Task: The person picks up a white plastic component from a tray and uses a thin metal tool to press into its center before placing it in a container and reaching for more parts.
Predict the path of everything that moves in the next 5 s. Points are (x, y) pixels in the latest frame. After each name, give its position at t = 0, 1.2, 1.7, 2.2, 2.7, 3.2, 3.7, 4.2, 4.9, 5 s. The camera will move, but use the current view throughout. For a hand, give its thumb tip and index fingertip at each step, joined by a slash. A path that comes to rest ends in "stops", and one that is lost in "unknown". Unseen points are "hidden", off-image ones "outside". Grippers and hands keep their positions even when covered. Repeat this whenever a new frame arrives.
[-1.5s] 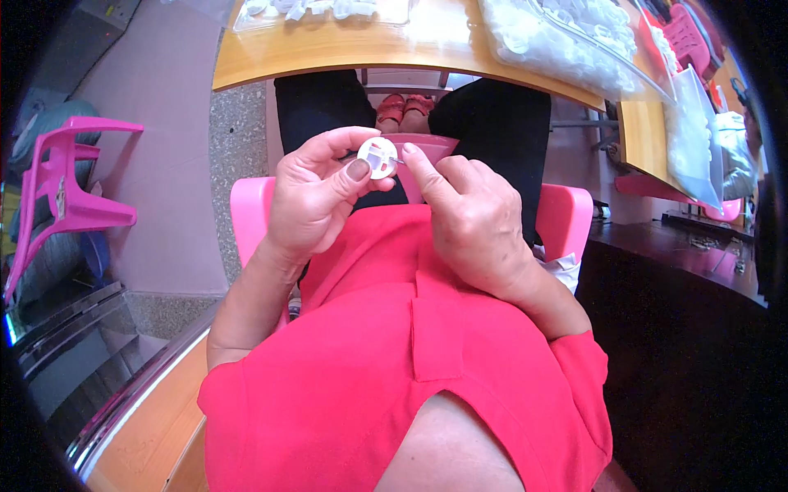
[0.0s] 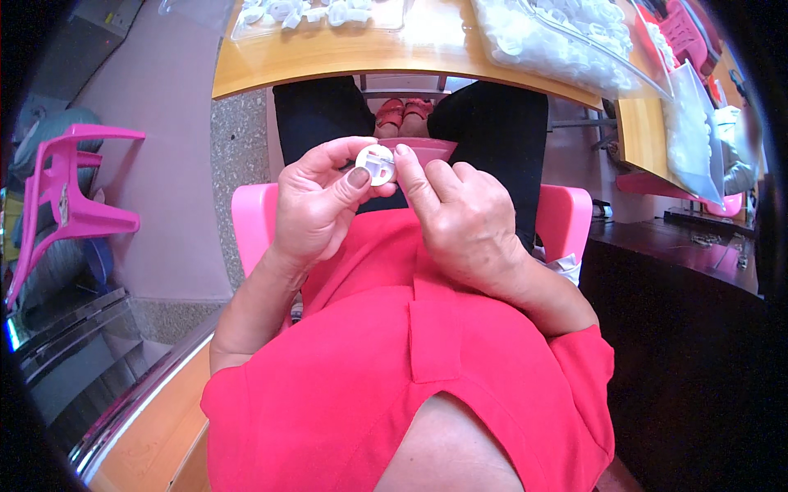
round white plastic component: (376, 165) (382, 174) (383, 175) (383, 174) (380, 170) (382, 170) (381, 176) (384, 188) (372, 166) (373, 164)
left hand: (359, 173)/(373, 142) (367, 183)/(380, 152) (369, 182)/(381, 151) (367, 180)/(379, 148) (367, 181)/(378, 146) (365, 179)/(378, 144) (370, 183)/(382, 152) (376, 200)/(389, 172) (361, 181)/(369, 139) (362, 181)/(366, 134)
right hand: (427, 195)/(407, 150) (436, 201)/(418, 159) (443, 200)/(424, 156) (436, 199)/(417, 156) (436, 200)/(420, 157) (440, 198)/(419, 154) (433, 197)/(416, 156) (431, 207)/(418, 175) (438, 206)/(415, 163) (433, 206)/(408, 163)

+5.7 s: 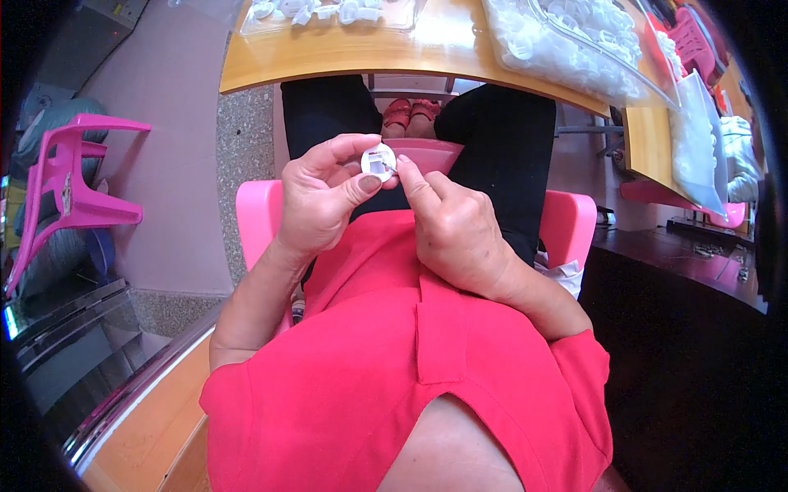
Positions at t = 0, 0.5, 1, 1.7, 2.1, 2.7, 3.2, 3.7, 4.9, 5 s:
round white plastic component: (378, 162) (376, 162) (376, 161) (382, 166) (387, 184) (381, 171) (384, 170) (385, 172) (393, 178) (390, 172)
thin metal tool with translucent handle: (394, 171) (390, 170) (389, 163) (394, 173) (479, 215) (403, 175) (402, 173) (399, 176) (512, 210) (519, 207)
left hand: (375, 185)/(375, 139) (378, 181)/(377, 143) (370, 170)/(377, 137) (377, 171)/(386, 144) (391, 183)/(397, 167) (360, 162)/(384, 149) (361, 164)/(388, 149) (366, 161)/(391, 151) (382, 163)/(401, 160) (376, 158)/(396, 155)
right hand: (420, 207)/(408, 160) (421, 201)/(405, 157) (422, 193)/(404, 155) (422, 198)/(407, 163) (423, 207)/(414, 175) (435, 212)/(421, 169) (436, 210)/(419, 164) (430, 209)/(415, 168) (433, 209)/(432, 182) (436, 205)/(431, 175)

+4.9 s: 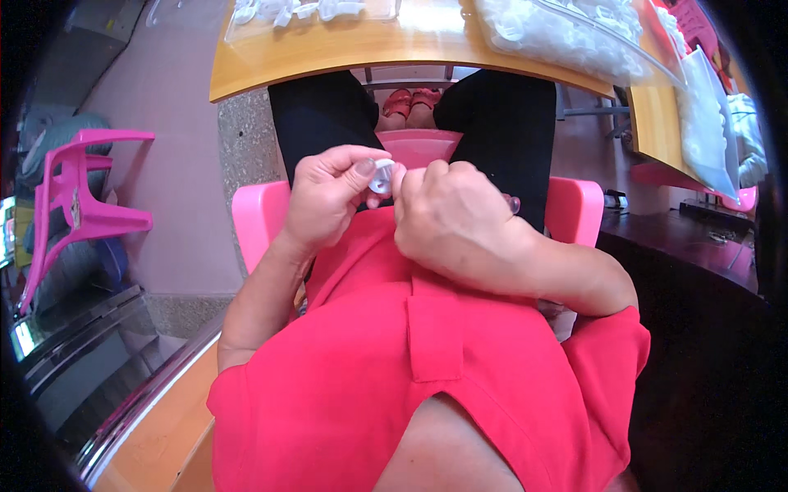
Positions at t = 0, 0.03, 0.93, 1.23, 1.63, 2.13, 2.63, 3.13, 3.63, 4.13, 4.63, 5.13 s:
round white plastic component: (382, 176) (378, 170) outside hidden hidden hidden hidden hidden hidden hidden hidden hidden
round white plastic component: hidden hidden hidden hidden hidden hidden (437, 68) (378, 140) (374, 149) (377, 151) (382, 153) (382, 140)
thin metal tool with translucent handle: (507, 203) (515, 200) (424, 155) (439, 157) (433, 166) (435, 163) (468, 110) (398, 159) (401, 160) (403, 161) (407, 153) (410, 150)
left hand: (369, 162)/(389, 157) (362, 157)/(384, 152) outside outside (556, 32)/(552, 26) outside (393, 49)/(426, 29) (348, 147)/(360, 94) (358, 166)/(375, 116) (359, 161)/(382, 119) (373, 171)/(384, 127) (364, 152)/(380, 115)
right hand: (425, 205)/(422, 178) (426, 202)/(420, 171) (460, 193)/(451, 152) (459, 183)/(457, 175) (456, 192)/(449, 182) (460, 188)/(454, 179) (475, 136)/(454, 122) (435, 190)/(414, 145) (442, 194)/(411, 145) (439, 191)/(412, 143) (436, 192)/(411, 136) (444, 188)/(427, 136)

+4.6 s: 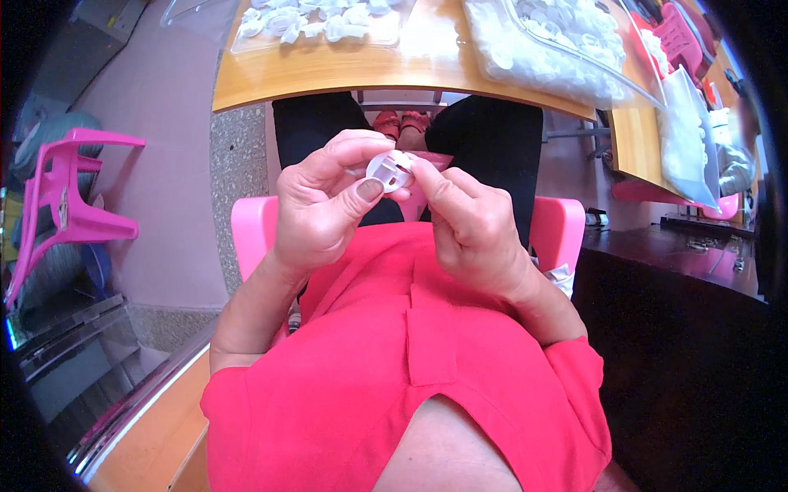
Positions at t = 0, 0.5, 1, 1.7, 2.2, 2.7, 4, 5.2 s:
thin metal tool with translucent handle: (409, 172) (411, 169) (408, 165) (409, 161) (410, 167) (417, 171) (406, 166) (491, 227)
left hand: (380, 187)/(392, 147) (371, 169)/(386, 135) (378, 176)/(386, 141) (374, 172)/(383, 137) (381, 178)/(387, 144) (385, 181)/(396, 148) (378, 174)/(382, 128) (390, 175)/(389, 143)
right hand: (433, 208)/(414, 157) (440, 205)/(427, 156) (435, 202)/(419, 156) (434, 197)/(427, 151) (429, 196)/(425, 155) (439, 204)/(439, 161) (432, 208)/(421, 164) (412, 189)/(420, 165)

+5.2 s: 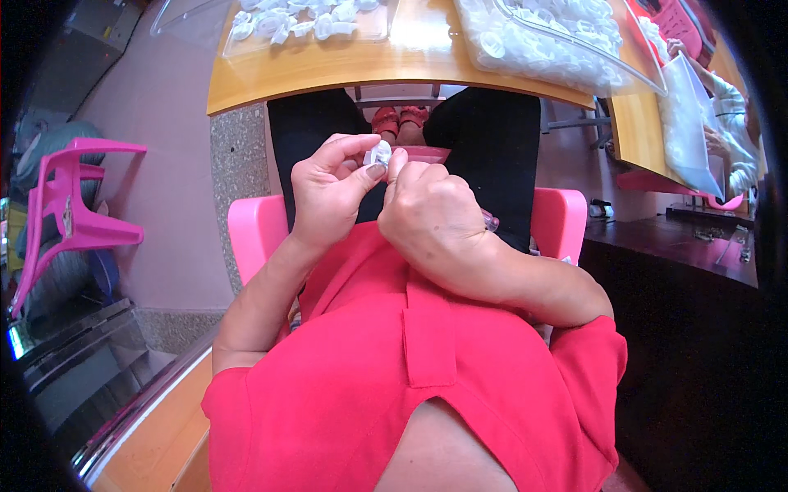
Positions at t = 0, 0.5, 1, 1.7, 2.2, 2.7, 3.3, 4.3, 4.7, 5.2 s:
round white plastic component: (378, 156) (381, 156) (387, 171) (380, 169) (385, 176) (389, 180) (306, 59) hidden hidden hidden
round white plastic component: hidden hidden hidden hidden hidden hidden hidden hidden (547, 67) (402, 153)
thin metal tool with translucent handle: (488, 220) (404, 162) (425, 175) (425, 168) (458, 182) (436, 187) (454, 148) (419, 179) (466, 123) (441, 128)
left hand: (382, 170)/(380, 138) (367, 155)/(383, 134) (375, 167)/(393, 149) (365, 163)/(386, 144) (371, 169)/(393, 153) (384, 175)/(398, 164) (293, 64)/(286, 32) (563, 19)/(560, 17) (536, 77)/(540, 66) (404, 177)/(399, 127)
right hand: (406, 184)/(413, 159) (433, 189)/(415, 146) (419, 199)/(420, 162) (423, 194)/(414, 154) (427, 204)/(422, 164) (420, 210)/(428, 189) (474, 174)/(464, 156) (445, 198)/(437, 196) (482, 145)/(464, 139) (426, 158)/(411, 152)

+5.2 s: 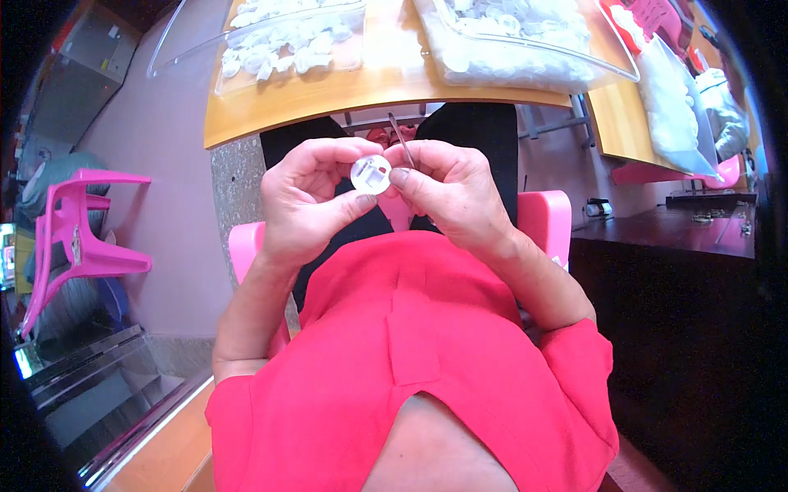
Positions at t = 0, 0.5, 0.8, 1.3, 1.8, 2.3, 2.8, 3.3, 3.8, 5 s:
round white plastic component: (371, 175) (328, 174) (340, 185) (346, 185) (347, 187) (350, 180) (349, 179) (352, 186) (368, 199) (355, 176)
thin metal tool with translucent handle: (405, 148) (376, 182) (373, 195) (377, 193) (374, 188) (383, 182) (376, 183) (377, 188) (385, 198) (376, 185)
left hand: (374, 196)/(365, 152) (304, 174)/(330, 143) (312, 184)/(342, 154) (320, 184)/(348, 155) (327, 191)/(346, 159) (329, 179)/(349, 152) (332, 183)/(349, 155) (338, 190)/(354, 162) (358, 199)/(371, 177) (342, 182)/(353, 152)
right hand: (393, 177)/(381, 173) (383, 203)/(372, 183) (402, 220)/(375, 182) (406, 218)/(382, 181) (401, 214)/(375, 178) (414, 212)/(391, 171) (406, 217)/(388, 175) (404, 220)/(388, 178) (419, 222)/(399, 187) (399, 209)/(386, 194)

